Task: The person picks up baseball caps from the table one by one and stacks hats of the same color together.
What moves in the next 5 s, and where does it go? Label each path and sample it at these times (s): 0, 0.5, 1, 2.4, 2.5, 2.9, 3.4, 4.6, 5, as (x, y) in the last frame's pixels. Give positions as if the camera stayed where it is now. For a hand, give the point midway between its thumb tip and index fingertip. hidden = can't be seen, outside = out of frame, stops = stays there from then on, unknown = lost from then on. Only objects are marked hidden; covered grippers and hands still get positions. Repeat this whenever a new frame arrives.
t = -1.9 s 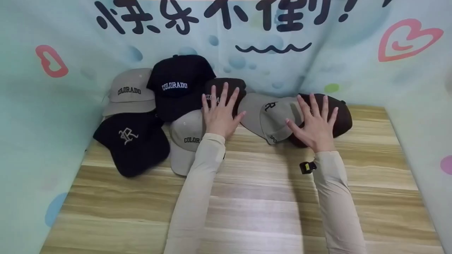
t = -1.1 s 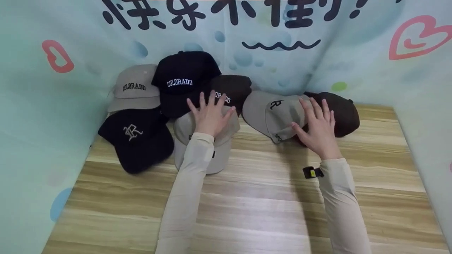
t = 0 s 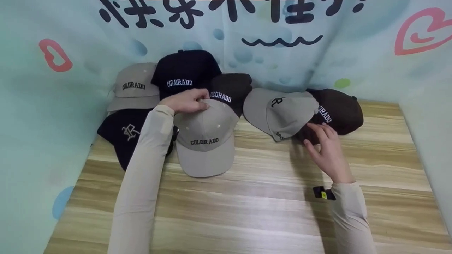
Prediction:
beige COLORADO cap: (206, 137) (220, 138) (240, 157) (226, 153) stops
beige cap with R logo: (280, 113) (280, 113) (280, 113) (279, 112) (280, 112) (283, 115) (305, 116) (256, 128) (232, 170)
left hand: (206, 101) (231, 108) (249, 128) (244, 116) (242, 115) (229, 111) (212, 113) (201, 117) (196, 118)
right hand: (306, 127) (309, 131) (306, 134) (309, 103) (308, 104) (312, 102) (318, 78) (275, 104) (238, 139)

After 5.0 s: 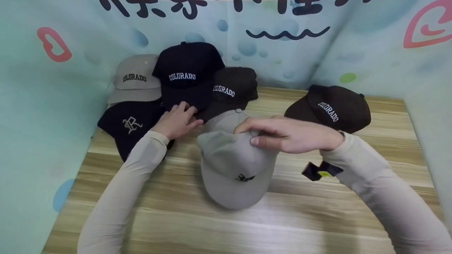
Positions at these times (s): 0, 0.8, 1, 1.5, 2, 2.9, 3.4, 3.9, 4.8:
beige COLORADO cap: (134, 79) (134, 79) (134, 79) (134, 79) (134, 79) (134, 79) (134, 72) (139, 82) (140, 90)
left hand: (198, 112) (196, 116) (197, 117) (194, 114) (176, 89) (150, 62) (147, 64) (145, 68) (128, 66)
right hand: (242, 134) (231, 113) (232, 111) (237, 114) (259, 127) (285, 144) (288, 147) stops

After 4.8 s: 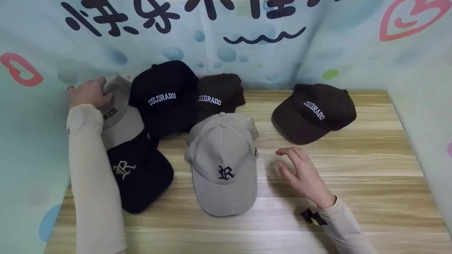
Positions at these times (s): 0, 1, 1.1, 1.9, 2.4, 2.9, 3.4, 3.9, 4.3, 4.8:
beige COLORADO cap: (119, 113) (100, 106) (99, 104) (117, 113) (147, 129) (205, 186) (227, 190) (221, 184) stops
left hand: (107, 86) (89, 68) (91, 62) (124, 69) (155, 92) (208, 147) (244, 155) (233, 138) (238, 138) (245, 165)
right hand: (277, 153) (278, 153) (278, 153) (278, 157) (282, 158) (296, 143) (324, 123) (345, 100) (346, 93) (345, 85)

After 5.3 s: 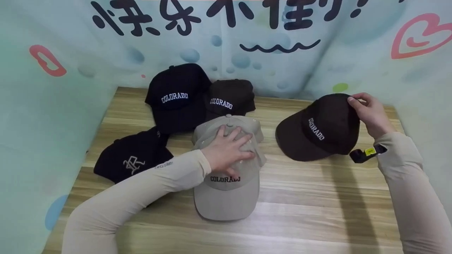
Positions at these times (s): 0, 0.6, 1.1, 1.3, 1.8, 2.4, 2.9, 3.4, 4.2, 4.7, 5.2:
beige COLORADO cap: (229, 121) (225, 119) (217, 118) stops
beige cap with R logo: (214, 133) (211, 131) (203, 128) (209, 128) stops
beige COLORADO cap: (227, 177) (224, 175) (216, 173) (215, 174) (204, 167) stops
brown COLORADO cap: (319, 128) (320, 122) (299, 139) (293, 142) (283, 151) (284, 151) (277, 150) stops
left hand: (246, 162) (237, 161) (226, 160) (224, 160) (224, 165) (245, 177) (271, 188) (278, 186) (266, 182) (250, 161) (247, 157)
right hand: (346, 93) (324, 88) (303, 103) (295, 102) (284, 109) (284, 108) (273, 97) (255, 81) (245, 75) (240, 76) (235, 73)

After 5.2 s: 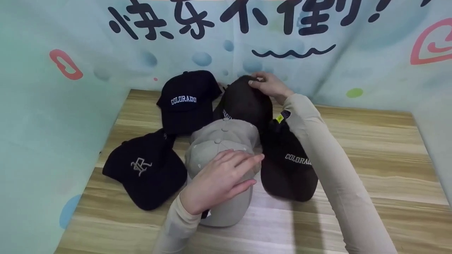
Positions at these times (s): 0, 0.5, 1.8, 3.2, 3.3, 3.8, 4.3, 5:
brown COLORADO cap: (244, 104) (254, 88) (303, 165) (293, 170) stops
black cap with R logo: (145, 169) (145, 169) (145, 169) (145, 169) (145, 169) (145, 169) (151, 168) (152, 161)
left hand: (259, 164) (259, 162) (265, 166) (231, 161) (222, 158) (173, 140) (128, 138) (125, 122)
right hand: (247, 78) (250, 58) (306, 135) (301, 145) (301, 146) (302, 148) (313, 152) (335, 152)

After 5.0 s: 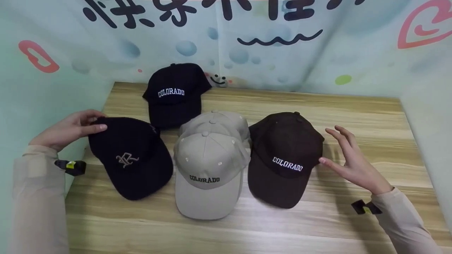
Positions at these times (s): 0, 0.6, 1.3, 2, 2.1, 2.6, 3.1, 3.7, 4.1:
black cap with R logo: (131, 156) (128, 131) (127, 153) (137, 150) stops
black COLORADO cap: (174, 94) (174, 94) (174, 94) (174, 94) (174, 94) (174, 94) (182, 93) (181, 89) (179, 85)
left hand: (107, 116) (104, 105) (122, 113) (136, 107) (139, 103) (166, 73) (173, 60) (173, 61) (174, 52)
right hand: (322, 140) (320, 141) (321, 142) (319, 144) (320, 144) (321, 129) (342, 132) (336, 139) (330, 140)

